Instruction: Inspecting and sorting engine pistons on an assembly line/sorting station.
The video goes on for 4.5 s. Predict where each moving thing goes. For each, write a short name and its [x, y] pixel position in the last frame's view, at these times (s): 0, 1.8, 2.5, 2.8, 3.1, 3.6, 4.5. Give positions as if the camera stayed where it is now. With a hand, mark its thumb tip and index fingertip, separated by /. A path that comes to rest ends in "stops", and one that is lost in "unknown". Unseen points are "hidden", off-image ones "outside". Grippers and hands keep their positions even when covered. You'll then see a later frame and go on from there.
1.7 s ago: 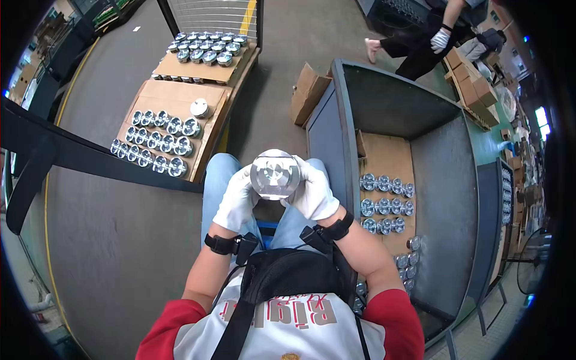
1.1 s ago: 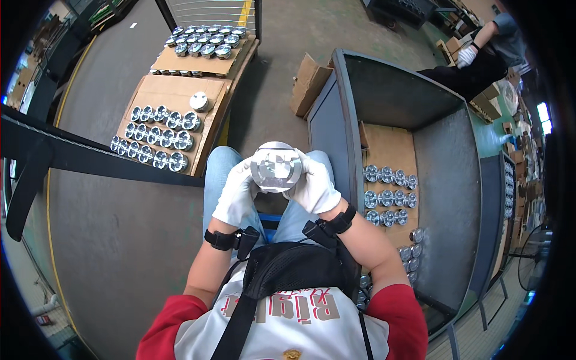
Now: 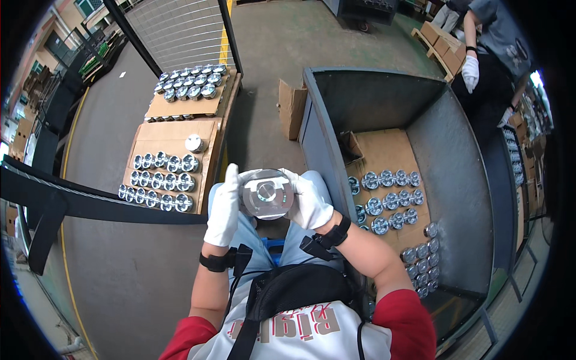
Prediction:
silver engine piston: [267, 193] [251, 201] [255, 201] [253, 206] [252, 208] [249, 203] [234, 216]
left hand: [238, 172]/[253, 170] [219, 188]/[248, 174] [241, 191]/[235, 175] [218, 187]/[240, 177] [223, 188]/[251, 175] [213, 192]/[232, 176] [204, 191]/[234, 172]
right hand: [282, 183]/[268, 172] [263, 221]/[255, 186] [264, 210]/[259, 187] [262, 220]/[259, 193] [257, 219]/[254, 186] [261, 219]/[251, 180] [260, 237]/[259, 178]

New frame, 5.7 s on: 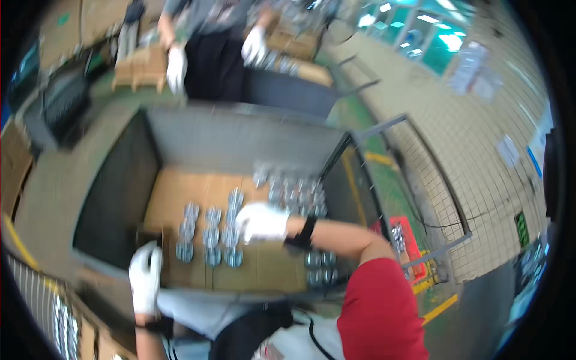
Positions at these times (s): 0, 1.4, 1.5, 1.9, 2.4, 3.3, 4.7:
silver engine piston: [248, 225] [269, 227] [270, 227] [271, 226] [255, 212] [220, 196] [220, 196]
silver engine piston: [230, 238] [230, 238] [230, 238] [230, 238] [230, 238] [233, 224] [238, 185]
silver engine piston: [233, 257] [233, 257] [233, 257] [233, 257] [233, 257] [235, 246] [241, 202]
left hand: [158, 252]/[155, 244] [169, 260]/[160, 259] [169, 260]/[160, 260] [169, 261]/[160, 260] [174, 261]/[164, 259] [177, 266]/[168, 262] [173, 268]/[166, 262]
right hand: [245, 239]/[240, 232] [266, 242]/[265, 239] [265, 246]/[265, 243] [269, 240]/[269, 238] [247, 213]/[250, 214] [240, 252]/[239, 249] [243, 197]/[248, 194]

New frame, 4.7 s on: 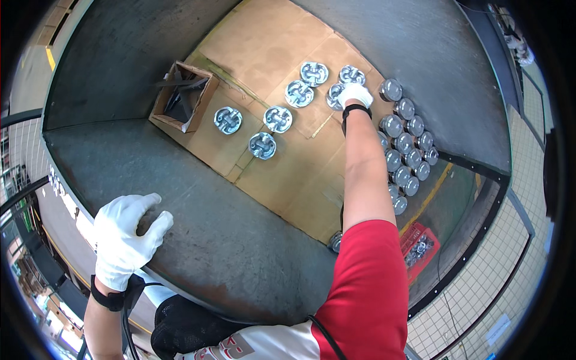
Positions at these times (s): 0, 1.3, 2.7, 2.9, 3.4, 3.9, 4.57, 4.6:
silver engine piston: [229, 120] [232, 118] [256, 80] [277, 47] [289, 49] stops
silver engine piston: [262, 146] [262, 146] [236, 109] [256, 70] [271, 66] stops
silver engine piston: hidden hidden hidden hidden hidden [340, 239] [333, 227] [330, 226]
left hand: [162, 218]/[154, 201] [170, 216]/[155, 199] [167, 220]/[161, 206] [165, 224]/[159, 207] [168, 220]/[164, 207] [158, 200]/[154, 187] [162, 202]/[155, 192] [165, 201]/[159, 191]
right hand: [345, 90]/[353, 89] [226, 123]/[227, 123] [243, 97]/[248, 92] [260, 60]/[268, 56] [266, 118]/[265, 109] [354, 241]/[361, 236] [323, 225]/[334, 224] [323, 226]/[334, 222]

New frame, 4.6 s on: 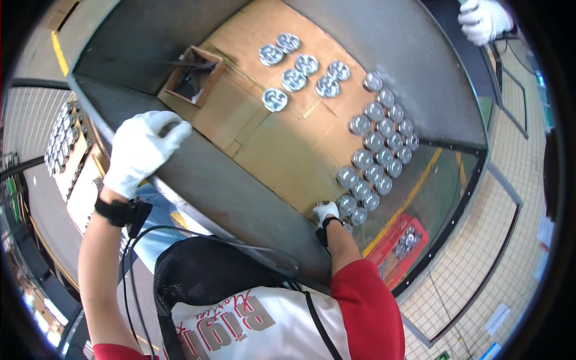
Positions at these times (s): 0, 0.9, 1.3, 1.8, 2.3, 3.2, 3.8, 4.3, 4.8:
silver engine piston: [322, 210] [123, 178] [85, 246] [96, 235] [83, 182] [61, 204] [62, 179] [57, 178] [57, 178]
left hand: [187, 125]/[180, 123] [183, 289]/[190, 269] [101, 273]/[96, 244] [87, 235]/[91, 203] [81, 179]/[85, 172] [61, 203]/[64, 202] [64, 175]/[63, 184] [66, 164]/[61, 172] [66, 163]/[66, 177]
right hand: [315, 209]/[326, 208] [111, 111]/[99, 144] [59, 213]/[65, 226] [94, 225]/[96, 216] [82, 159]/[74, 151] [65, 184]/[69, 181] [67, 200]/[74, 202] [77, 192]/[84, 196] [79, 190]/[86, 196]

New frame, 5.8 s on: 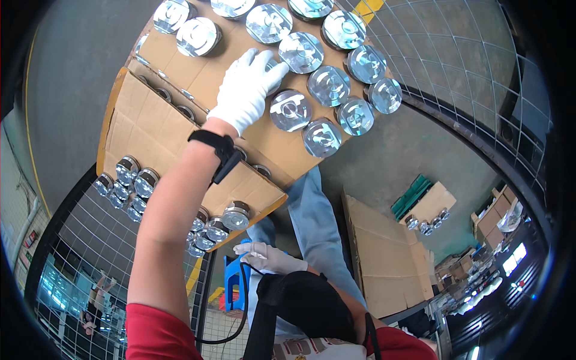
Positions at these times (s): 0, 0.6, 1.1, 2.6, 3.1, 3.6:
silver engine piston: [265, 74] [253, 83] [238, 52] [236, 59] stops
silver engine piston: [290, 110] [290, 110] [290, 110] [270, 89] stops
silver engine piston: [236, 215] [236, 215] [236, 215] [242, 212] [253, 197] [310, 122]
left hand: [258, 83]/[282, 65] [253, 95]/[258, 61] [236, 67]/[237, 31] [256, 228]/[244, 203] [258, 199]/[257, 179] [301, 132]/[313, 104]
right hand: [245, 260]/[234, 252] [295, 163]/[291, 138] [290, 115]/[282, 92] [290, 115]/[314, 85] [309, 150]/[339, 125] [311, 153]/[333, 126]

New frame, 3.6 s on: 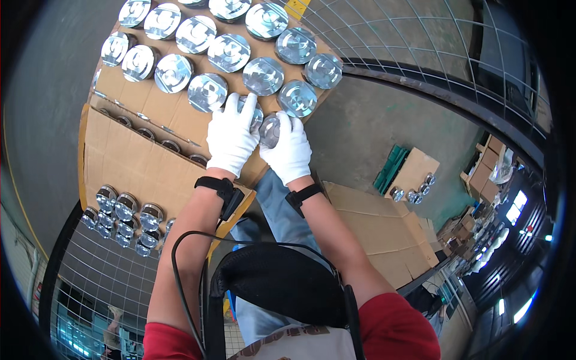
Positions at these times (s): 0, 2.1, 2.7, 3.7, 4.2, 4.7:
silver engine piston: [273, 131] hidden [310, 271] hidden hidden hidden
silver engine piston: [247, 115] hidden [293, 283] hidden hidden hidden
left hand: [248, 128]/[252, 98] [253, 309]/[251, 304] [254, 276]/[252, 271] [271, 358]/[279, 351] outside outside
right hand: [265, 146]/[281, 114] [304, 327]/[308, 324] [308, 321]/[312, 315] [296, 340]/[303, 336] [313, 333]/[313, 327] [293, 299]/[294, 297]

